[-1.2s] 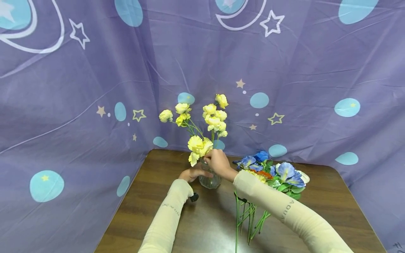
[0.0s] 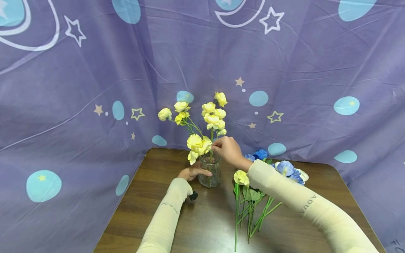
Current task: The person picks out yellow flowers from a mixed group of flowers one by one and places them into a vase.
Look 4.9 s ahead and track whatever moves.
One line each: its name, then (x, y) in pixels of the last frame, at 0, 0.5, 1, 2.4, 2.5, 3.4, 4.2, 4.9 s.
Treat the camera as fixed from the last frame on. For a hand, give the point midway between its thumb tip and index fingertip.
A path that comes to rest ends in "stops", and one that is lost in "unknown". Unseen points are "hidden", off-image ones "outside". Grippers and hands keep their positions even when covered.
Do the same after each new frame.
right hand: (207, 147) (212, 146) (219, 148) (239, 172) (240, 174) (243, 194) stops

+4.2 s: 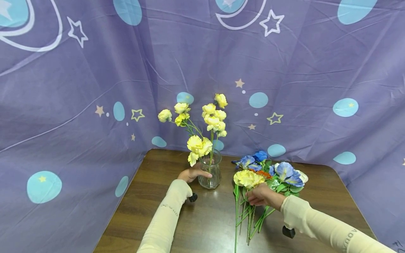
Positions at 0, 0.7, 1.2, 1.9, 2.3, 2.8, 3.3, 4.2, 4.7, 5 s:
yellow ruffled flower stem: (249, 179) (249, 179) (249, 179) (249, 178) (249, 178) (249, 176) (250, 174) (252, 162) (254, 150) (255, 144)
right hand: (242, 196) (241, 196) (240, 197) (239, 199) (240, 199) (241, 197) (242, 195) (242, 180) (244, 168) (245, 162)

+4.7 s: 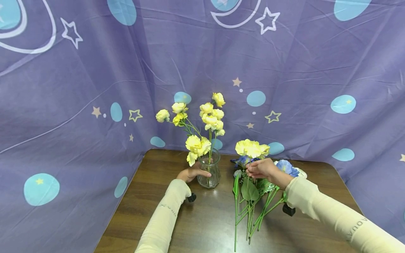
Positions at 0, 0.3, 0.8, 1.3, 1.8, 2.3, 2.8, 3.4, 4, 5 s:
yellow ruffled flower stem: (252, 149) (253, 143) (252, 136) (253, 131) (252, 124) (248, 116) (241, 112) (236, 111) (228, 113) (221, 119)
right hand: (242, 167) (243, 161) (243, 154) (243, 150) (241, 142) (236, 134) (228, 131) (222, 129) (218, 131) (214, 136)

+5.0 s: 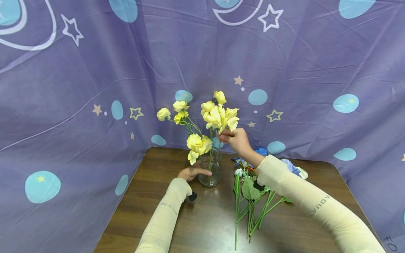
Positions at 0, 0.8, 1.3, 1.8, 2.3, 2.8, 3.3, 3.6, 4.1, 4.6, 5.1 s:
yellow ruffled flower stem: (222, 118) (218, 126) (216, 128) (215, 130) (217, 131) (214, 132) (210, 136) (209, 138) (207, 141) (207, 143) (210, 144)
right hand: (215, 135) (211, 144) (209, 146) (209, 148) (210, 148) (209, 148) (207, 149) (207, 151) (216, 154) stops

